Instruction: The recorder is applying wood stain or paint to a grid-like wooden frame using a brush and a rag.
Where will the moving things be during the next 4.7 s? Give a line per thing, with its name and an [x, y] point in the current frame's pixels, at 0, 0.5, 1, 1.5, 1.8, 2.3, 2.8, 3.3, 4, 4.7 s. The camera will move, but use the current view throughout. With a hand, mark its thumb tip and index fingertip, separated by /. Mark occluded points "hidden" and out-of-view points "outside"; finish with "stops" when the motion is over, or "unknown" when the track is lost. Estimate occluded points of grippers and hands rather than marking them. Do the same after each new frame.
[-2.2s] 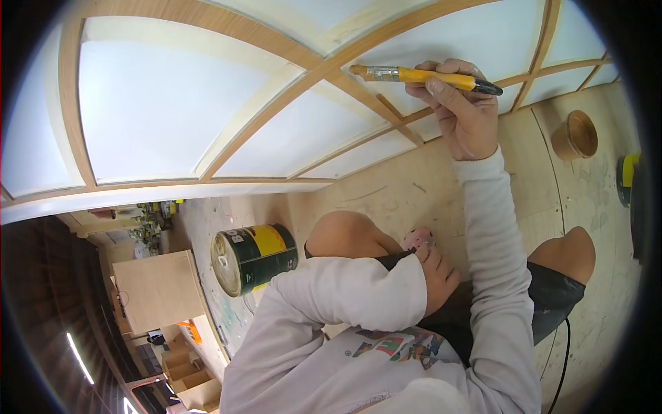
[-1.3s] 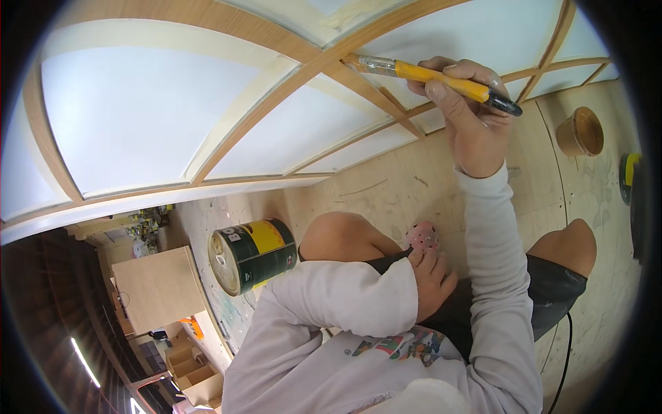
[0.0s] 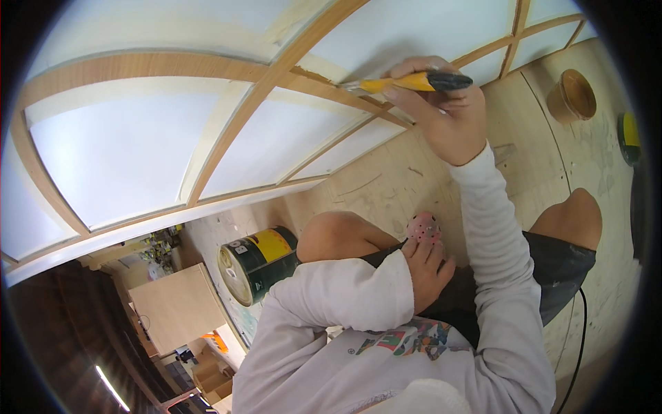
yellow-handled paintbrush: [405, 83] [418, 98] [410, 92] [455, 102] [543, 168] [555, 192] [571, 95] [548, 75] [494, 87] [499, 136]
stained crumpled rag: hidden hidden hidden hidden hidden hidden [585, 130] [576, 133] [544, 116] [580, 137]
left hand: [432, 290]/[451, 253] [432, 292]/[454, 252] [435, 292]/[456, 251] [451, 270]/[475, 227] [532, 151]/[553, 158] [564, 189]/[561, 210] [591, 127]/[589, 88] [573, 116]/[565, 110] [532, 127]/[511, 110] [536, 166]/[515, 165]
right hand: [395, 88]/[398, 71] [409, 101]/[414, 86] [405, 100]/[409, 84] [450, 107]/[455, 96] [556, 204]/[571, 187] unknown

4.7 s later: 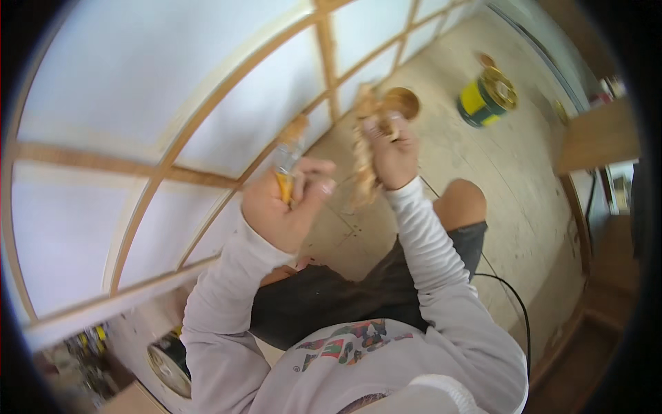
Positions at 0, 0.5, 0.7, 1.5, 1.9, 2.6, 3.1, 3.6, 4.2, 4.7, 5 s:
yellow-handled paintbrush: [284, 181] [209, 268] [250, 277] [263, 294] [200, 296] [179, 298] [172, 289] [174, 296] [178, 287] [171, 286] [205, 252]
stained crumpled rag: [365, 145] [311, 42] [298, 57] [295, 152] [283, 149] [231, 209] [257, 222] [222, 204] [188, 199] [166, 200] [317, 140]
left hand: [319, 185]/[302, 192] [244, 259]/[228, 270] [266, 281]/[249, 282] [273, 302]/[249, 296] [230, 294]/[207, 295] [211, 291]/[192, 299] [206, 279]/[187, 291] [204, 284]/[189, 296] [208, 278]/[187, 294] [200, 276]/[188, 288] [242, 249]/[220, 257]
right hand: [368, 120]/[368, 119] [305, 43]/[314, 23] [288, 59]/[297, 36] [291, 145]/[301, 130] [285, 148]/[296, 120] [237, 220]/[226, 198] [253, 225]/[255, 204] [220, 212]/[219, 196] [186, 199]/[191, 198] [184, 206]/[160, 188] [338, 141]/[317, 133]

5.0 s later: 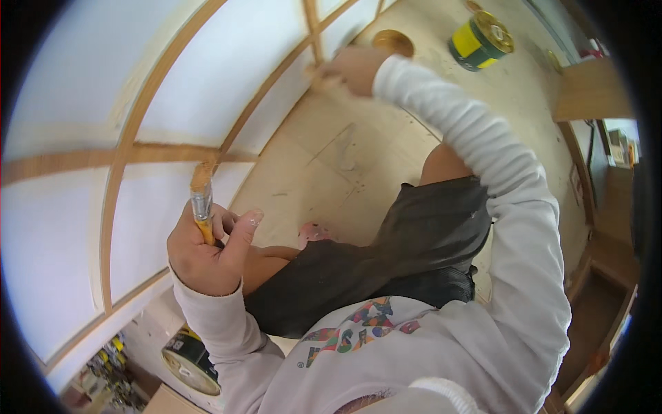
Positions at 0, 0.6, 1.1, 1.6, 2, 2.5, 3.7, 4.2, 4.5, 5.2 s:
yellow-handled paintbrush: [205, 225] [369, 146] [446, 93] [435, 39] [420, 43] [423, 40] [420, 47] [444, 37] [435, 50] [322, 129]
stained crumpled rag: [325, 80] [491, 27] [499, 37] stops
left hand: [251, 213]/[223, 227] [406, 153]/[383, 170] [426, 58]/[441, 67] [465, 150]/[467, 151] [471, 175]/[467, 166] [466, 171]/[464, 159] [470, 173]/[468, 159] [477, 174]/[472, 163] [473, 176]/[471, 164] [396, 272]/[393, 250]
right hand: [348, 80]/[323, 73] [489, 21]/[489, 10] [451, 119]/[458, 83] [436, 41]/[438, 33] [419, 44]/[422, 34] [424, 36]/[429, 25] [419, 43]/[427, 30] [445, 33]/[453, 24] [440, 49]/[446, 39] [333, 127]/[325, 123]

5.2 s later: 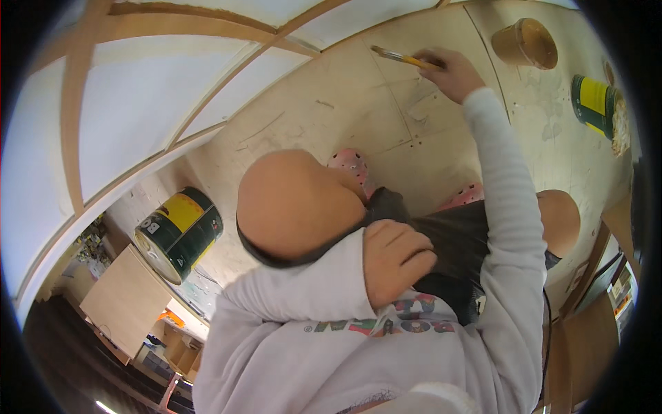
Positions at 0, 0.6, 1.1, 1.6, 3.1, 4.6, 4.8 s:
yellow-handled paintbrush: [410, 60] [349, 58] [345, 52] [343, 53] [333, 50] [327, 39] [314, 36]
left hand: [420, 284]/[432, 263] [377, 293]/[390, 272] [369, 295]/[385, 271] [372, 294]/[387, 270] [386, 294]/[395, 268] stops
right hand: [425, 66]/[416, 55] [363, 59]/[357, 51] [365, 53]/[356, 45] [360, 57]/[354, 47] [357, 53]/[349, 47] [355, 49]/[339, 44] [353, 42]/[336, 36]

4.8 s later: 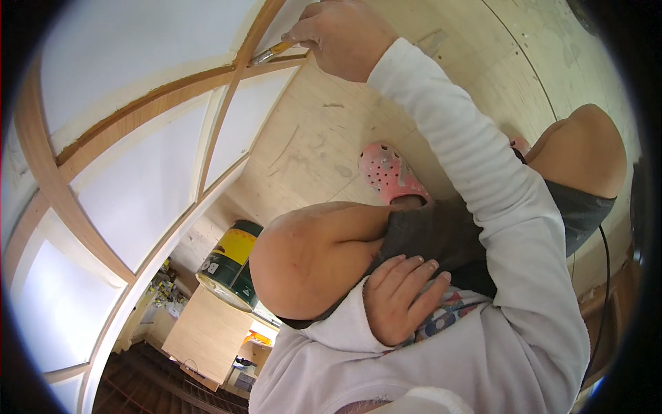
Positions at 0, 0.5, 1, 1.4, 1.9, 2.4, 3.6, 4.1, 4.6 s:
yellow-handled paintbrush: [281, 48] [316, 48] [288, 47] [322, 51] [325, 51] [367, 54] [367, 230] [428, 200] [458, 6]
left hand: [438, 299]/[444, 272] [434, 298]/[441, 272] [439, 296]/[446, 268] [437, 295]/[443, 266] [431, 295]/[437, 268] [436, 300]/[445, 272] [382, 233]/[406, 186] [440, 201]/[457, 177] [536, 60]/[488, 56]
right hand: [323, 37]/[304, 38] [335, 43]/[324, 39] [317, 39]/[303, 39] [337, 48]/[329, 43] [346, 46]/[337, 44] [386, 46]/[385, 41] [546, 78]/[549, 25] unknown

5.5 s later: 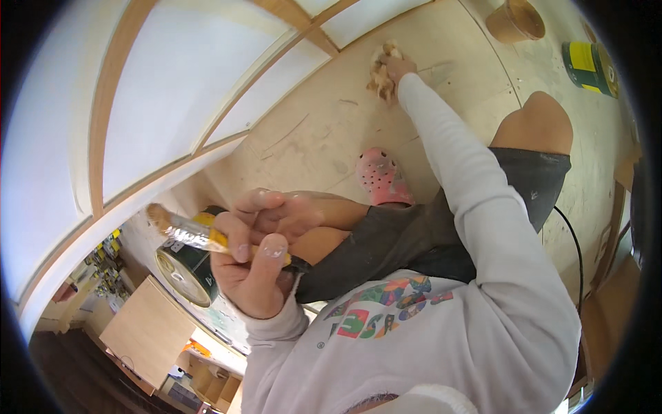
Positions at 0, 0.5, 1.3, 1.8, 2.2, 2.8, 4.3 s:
yellow-handled paintbrush: [225, 243] [206, 277] [212, 201] [307, 112] [368, 38] [554, 112] [550, 74]
stained crumpled rag: [384, 72] [337, 76] [362, 116] [460, 99] [559, 55] hidden hidden
left hand: [270, 240]/[247, 247] [255, 269]/[229, 274] [283, 184]/[241, 196] [382, 99]/[348, 100] [429, 59]/[396, 54] [561, 124]/[556, 120] [561, 91]/[549, 78]
right hand: [377, 53]/[383, 51] [355, 56]/[350, 54] [351, 99]/[351, 90] [390, 70]/[371, 53] [471, 56]/[464, 12] [604, 76]/[600, 70] unknown

